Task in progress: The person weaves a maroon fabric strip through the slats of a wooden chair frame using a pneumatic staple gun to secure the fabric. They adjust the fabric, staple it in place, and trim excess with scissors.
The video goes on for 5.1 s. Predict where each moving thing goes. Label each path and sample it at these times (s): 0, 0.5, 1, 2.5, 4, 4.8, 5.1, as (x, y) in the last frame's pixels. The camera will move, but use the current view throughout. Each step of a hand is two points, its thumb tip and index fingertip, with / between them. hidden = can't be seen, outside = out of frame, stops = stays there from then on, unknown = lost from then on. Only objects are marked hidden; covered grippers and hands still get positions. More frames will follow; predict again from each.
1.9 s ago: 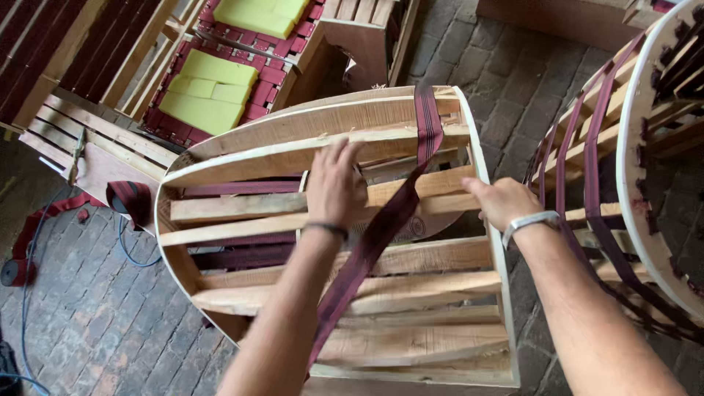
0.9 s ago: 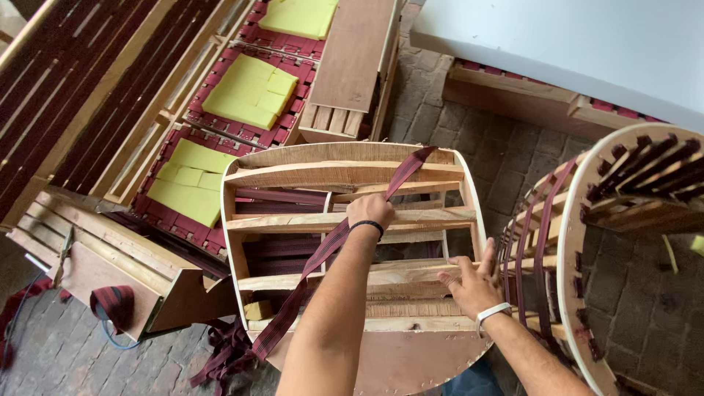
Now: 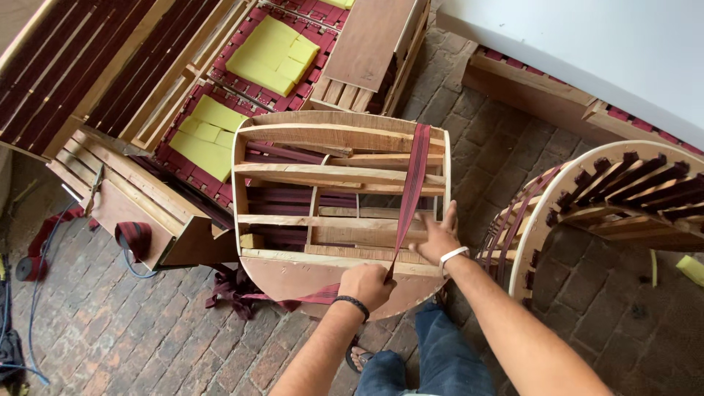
curved wooden chair frame: (343, 211) (346, 199) (360, 196) (382, 176) stops
long maroon webbing strip: (398, 244) (389, 281) (405, 308) (370, 268) stops
blue air hose: (33, 291) (33, 291) (33, 291) (33, 291) (33, 291) (33, 291) outside
left hand: (393, 284)/(384, 285) (376, 328)/(377, 326) (362, 373)/(368, 353) (239, 376)/(239, 364) outside outside outside
right hand: (413, 247)/(420, 214) (397, 283)/(404, 279) (400, 293)/(401, 296) (227, 354)/(232, 352) outside outside outside

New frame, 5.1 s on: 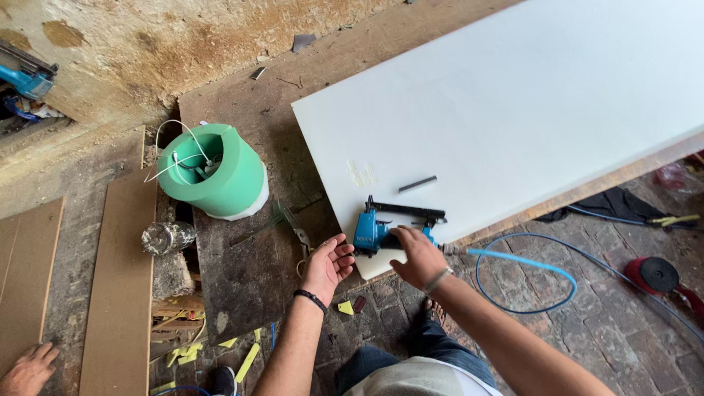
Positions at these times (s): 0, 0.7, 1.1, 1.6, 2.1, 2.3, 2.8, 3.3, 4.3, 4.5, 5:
blue pneumatic staple gun: (394, 228) (507, 236) (584, 359) outside outside outside outside outside outside outside outside
strip of staples: (417, 184) (417, 184) (417, 184) (450, 307) outside hidden hidden hidden hidden hidden hidden
blue air hose: (561, 275) (456, 363) (440, 394) outside outside outside outside outside outside outside outside
left hand: (332, 239)/(342, 236) (467, 256)/(457, 202) (497, 322)/(481, 310) (479, 311)/(476, 288) outside outside outside outside outside outside outside
right hand: (396, 261)/(396, 228) (497, 231)/(484, 222) (630, 374)/(609, 362) outside outside outside outside outside outside outside outside

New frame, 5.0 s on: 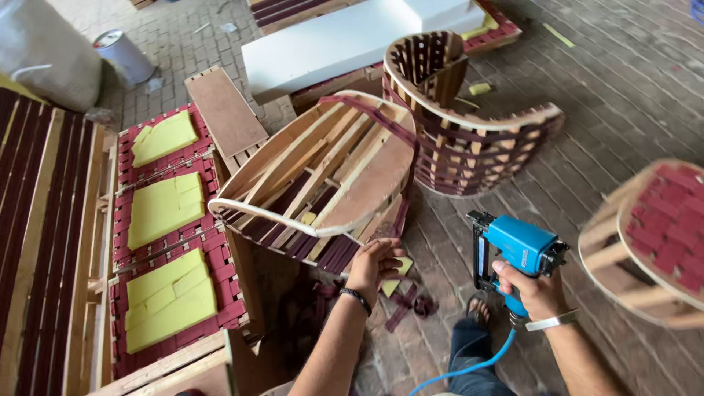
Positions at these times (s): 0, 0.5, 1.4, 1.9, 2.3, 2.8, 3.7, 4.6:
long maroon webbing strip: (411, 176) (411, 176) (377, 99) (367, 51) (376, 61) (393, 98) (397, 104) (396, 106)
blue pneumatic staple gun: (514, 255) (481, 112) (396, 90) (377, 94) (364, 94) (365, 88) (435, 114) (426, 129)
blue air hose: (468, 370) (491, 180) (454, 104) (440, 111) (433, 128) (438, 134) (445, 145) (398, 180)
left hand: (384, 241)/(395, 243) (398, 136)/(403, 138) (347, 103)/(349, 111) (376, 112)/(383, 113) (395, 134)/(404, 135) (419, 165)/(428, 167) (419, 159)/(427, 168) (419, 156)/(424, 163)
right hand: (496, 265)/(505, 262) (472, 121)/(480, 127) (389, 97)/(398, 96) (371, 99)/(377, 98) (361, 100)/(366, 97) (360, 93)/(364, 91) (434, 122)/(441, 122) (430, 135)/(438, 135)

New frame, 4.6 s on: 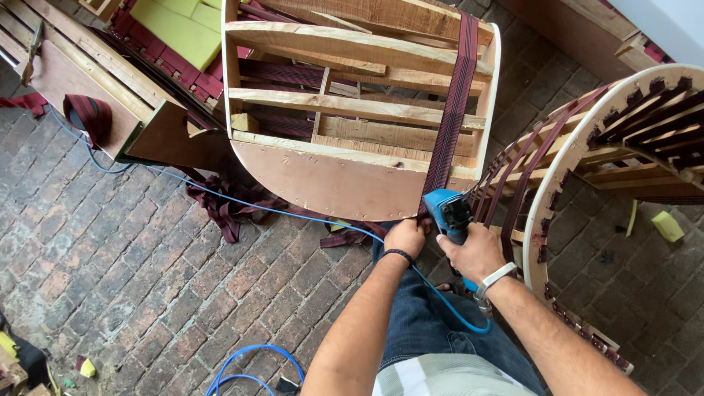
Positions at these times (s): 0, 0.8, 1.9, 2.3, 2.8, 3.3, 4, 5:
long maroon webbing strip: (437, 181) (433, 182) (510, 178) stops
blue pneumatic staple gun: (453, 225) (470, 224) (348, 268) (72, 306) (10, 209) (25, 95) (43, 47) (52, 49)
blue air hose: (352, 228) (355, 225) (313, 316) (221, 334) outside outside (32, 190) (88, 219)
left hand: (426, 221)/(424, 229) (432, 216)/(428, 232) (303, 290)/(299, 283) (185, 359)/(184, 355) outside outside (2, 173)/outside (18, 161)/(33, 160)
right hand: (441, 238)/(452, 245) (454, 232)/(460, 241) (377, 223)/(366, 213) (156, 240)/(171, 247) (87, 176)/(88, 173) (84, 92)/(88, 97) (104, 67)/(110, 59) (30, 79)/(34, 85)

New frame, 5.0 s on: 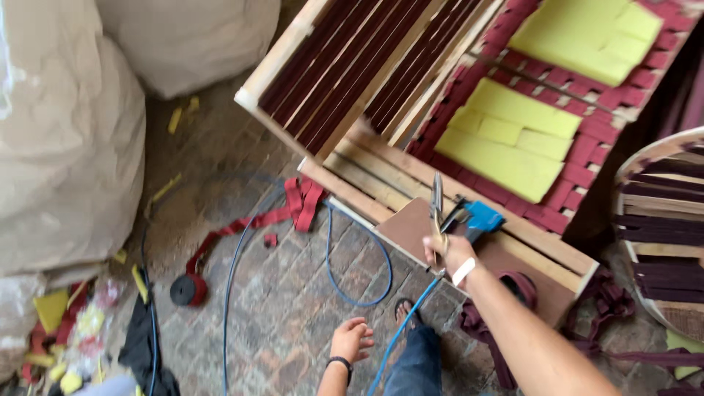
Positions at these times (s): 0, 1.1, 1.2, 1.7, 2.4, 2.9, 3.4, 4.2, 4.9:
large metal scissors: (438, 220) outside outside outside outside outside outside outside outside
left hand: (363, 324)/(363, 317) outside outside outside outside outside outside outside outside
right hand: (427, 240)/(430, 246) outside outside outside outside outside outside outside outside

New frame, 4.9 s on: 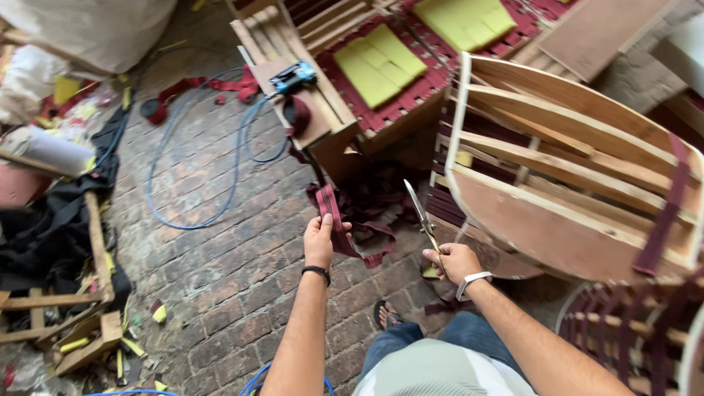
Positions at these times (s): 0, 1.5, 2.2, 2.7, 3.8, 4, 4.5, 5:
long maroon webbing strip: (331, 215) (273, 193) (278, 212) (265, 169) (553, 233) (545, 238) (535, 224) (573, 188)
blue pneumatic staple gun: (293, 78) (293, 78) (303, 75) (325, 78) outside outside outside outside
large metal scissors: (425, 225) (342, 112) stops
blue air hose: (204, 223) (204, 223) (204, 223) (206, 177) (436, 269) (527, 302) (538, 296) (554, 284)
left hand: (328, 215)/(333, 218) (264, 182)/(270, 186) (266, 203)/(272, 206) (261, 161)/(265, 163) (586, 227)/(582, 230) (576, 233)/(573, 235) (568, 213)/(563, 216) (614, 168)/(608, 172)
right hand: (425, 252)/(433, 264) (326, 124)/(330, 123) (312, 89)/(316, 91) (351, 96)/(351, 101) outside outside outside outside

